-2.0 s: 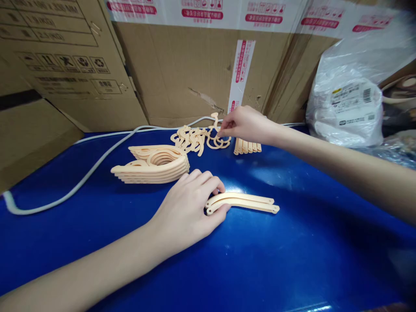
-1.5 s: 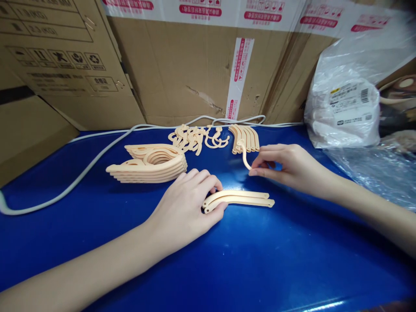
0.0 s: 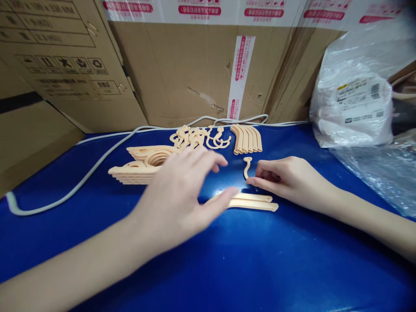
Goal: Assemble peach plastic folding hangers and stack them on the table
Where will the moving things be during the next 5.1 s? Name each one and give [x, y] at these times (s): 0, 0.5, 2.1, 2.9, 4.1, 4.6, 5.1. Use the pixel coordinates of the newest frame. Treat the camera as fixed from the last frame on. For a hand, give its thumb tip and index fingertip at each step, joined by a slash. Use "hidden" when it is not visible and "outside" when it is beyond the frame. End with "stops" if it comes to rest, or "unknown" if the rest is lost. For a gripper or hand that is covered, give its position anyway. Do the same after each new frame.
wavy peach plastic hanger piece: hidden [182, 135] [184, 121] [225, 174] [221, 170] stops
left hand: [232, 185]/[225, 169] [185, 131]/[173, 127] [198, 105]/[186, 108] [239, 170]/[233, 171] [232, 166]/[228, 165] [236, 151]/[229, 152] [233, 207]/[233, 199]
right hand: [248, 180]/[258, 184] [255, 175]/[258, 180] [260, 175]/[259, 180] [262, 172]/[265, 177] [259, 176]/[258, 180] [260, 176]/[261, 180] [259, 170]/[256, 171]

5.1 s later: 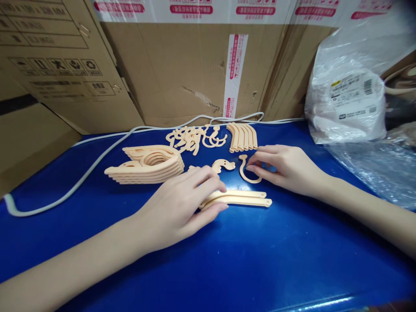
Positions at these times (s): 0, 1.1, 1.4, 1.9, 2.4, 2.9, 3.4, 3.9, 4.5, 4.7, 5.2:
peach plastic hanger hook: [243, 175] [243, 175] [245, 176] [255, 176] [251, 157] [250, 159] [248, 160] [246, 160] [239, 160] [240, 160] [242, 158]
curved peach hanger arm: [235, 200] [235, 201] [235, 201] [240, 210] [245, 216] [214, 197] [201, 180] [189, 200] [195, 191] stops
left hand: [223, 203]/[224, 195] [211, 205]/[210, 206] [214, 204]/[210, 207] [214, 208]/[210, 214] [217, 204]/[216, 204] [206, 170]/[210, 180] [208, 176]/[208, 189] [216, 201]/[203, 203] [212, 190]/[213, 192] [214, 192]/[215, 193] [213, 194]/[214, 195]
right hand: [251, 167]/[249, 169] [250, 162]/[238, 161] [252, 164]/[244, 161] [249, 167]/[246, 166] [238, 172]/[238, 174] [239, 173]/[238, 177] [238, 174]/[237, 177] [236, 174]/[236, 174] [231, 173]/[229, 172] [232, 172]/[229, 172] [233, 170]/[228, 169]

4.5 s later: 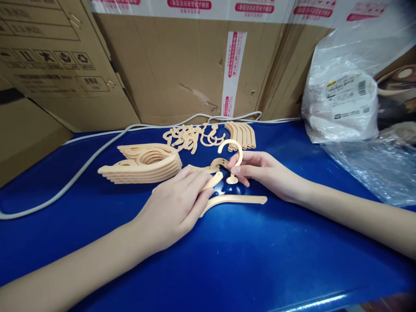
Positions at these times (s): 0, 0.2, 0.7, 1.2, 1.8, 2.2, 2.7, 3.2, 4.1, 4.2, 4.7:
left hand: [212, 189]/[212, 191] [214, 190]/[215, 192] [213, 193]/[213, 194] [213, 193]/[216, 190] [214, 194]/[214, 194] [213, 192]/[217, 188] [213, 193]/[219, 189] [215, 198]/[220, 189] [213, 199]/[218, 191] [213, 199]/[219, 190] [214, 201]/[223, 188]
right hand: [231, 171]/[229, 171] [232, 170]/[229, 170] [233, 168]/[228, 167] [230, 166]/[227, 166] [230, 174]/[228, 171] [232, 167]/[236, 161] [233, 174]/[236, 163] [232, 180]/[236, 168] [228, 176]/[232, 165] [229, 175]/[229, 163] [233, 174]/[225, 158]

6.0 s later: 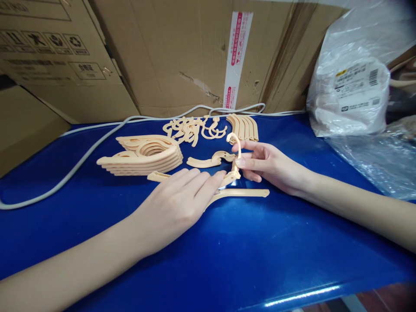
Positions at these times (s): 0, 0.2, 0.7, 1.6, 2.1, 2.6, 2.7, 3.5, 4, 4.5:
right hand: [233, 166]/[233, 154] [233, 169]/[234, 154] [235, 165]/[227, 151] [233, 168]/[234, 152] [234, 164]/[232, 141] stops

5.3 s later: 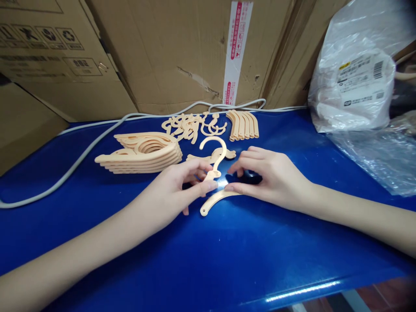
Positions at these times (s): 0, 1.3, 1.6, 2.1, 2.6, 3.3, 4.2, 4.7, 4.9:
curved peach hanger arm: [185, 197] [183, 203] [184, 204] [184, 203] [185, 205] [187, 206] stops
curved peach hanger arm: [231, 192] [249, 191] [245, 188] [244, 184] [246, 184] [249, 185] [251, 187] [251, 184] [251, 183]
left hand: [217, 181]/[220, 178] [219, 174]/[219, 179] [219, 177]/[222, 182] [219, 178]/[222, 184] [218, 181]/[219, 187] [222, 183]/[218, 190] [221, 184]/[218, 193] [221, 187]/[220, 200] [222, 185]/[220, 203]
right hand: [226, 190]/[229, 173] [229, 200]/[231, 192] [227, 200]/[229, 190] [225, 194]/[231, 187] [225, 193]/[230, 186] [224, 198]/[231, 190] [226, 198]/[234, 192] [227, 195]/[235, 192] [227, 194]/[234, 191]

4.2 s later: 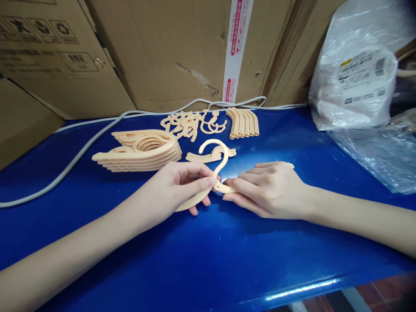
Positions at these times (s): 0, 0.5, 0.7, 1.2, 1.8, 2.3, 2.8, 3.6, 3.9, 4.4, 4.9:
peach plastic hanger hook: [224, 156] [225, 156] [224, 157] [226, 161] [238, 174] [244, 180] [246, 180] [241, 164] [255, 141] [249, 147] [247, 150]
curved peach hanger arm: [188, 203] [190, 203] [190, 203] [177, 194] [176, 195] [176, 197] [176, 198] [179, 198] [232, 193] [233, 185] [235, 182]
curved peach hanger arm: [253, 185] [252, 182] [252, 181] [247, 180] [249, 182] [250, 184] [249, 183] [247, 166] [261, 139] [254, 142] [254, 146]
left hand: [221, 182]/[218, 191] [222, 185]/[221, 198] [223, 183]/[221, 202] [214, 186]/[210, 194] [221, 205]/[218, 195] [219, 211]/[220, 200] [217, 211]/[221, 199] [224, 201]/[225, 191] [230, 198]/[224, 193] [222, 186]/[219, 182] [217, 184]/[220, 178]
right hand: [227, 196]/[235, 190] [228, 193]/[236, 190] [228, 192]/[235, 189] [228, 196]/[241, 184] [227, 213]/[227, 154] [227, 212]/[224, 153] [226, 212]/[221, 155] [242, 191]/[244, 181] [261, 156]/[261, 161] [265, 158]/[255, 160] [259, 154]/[248, 144]

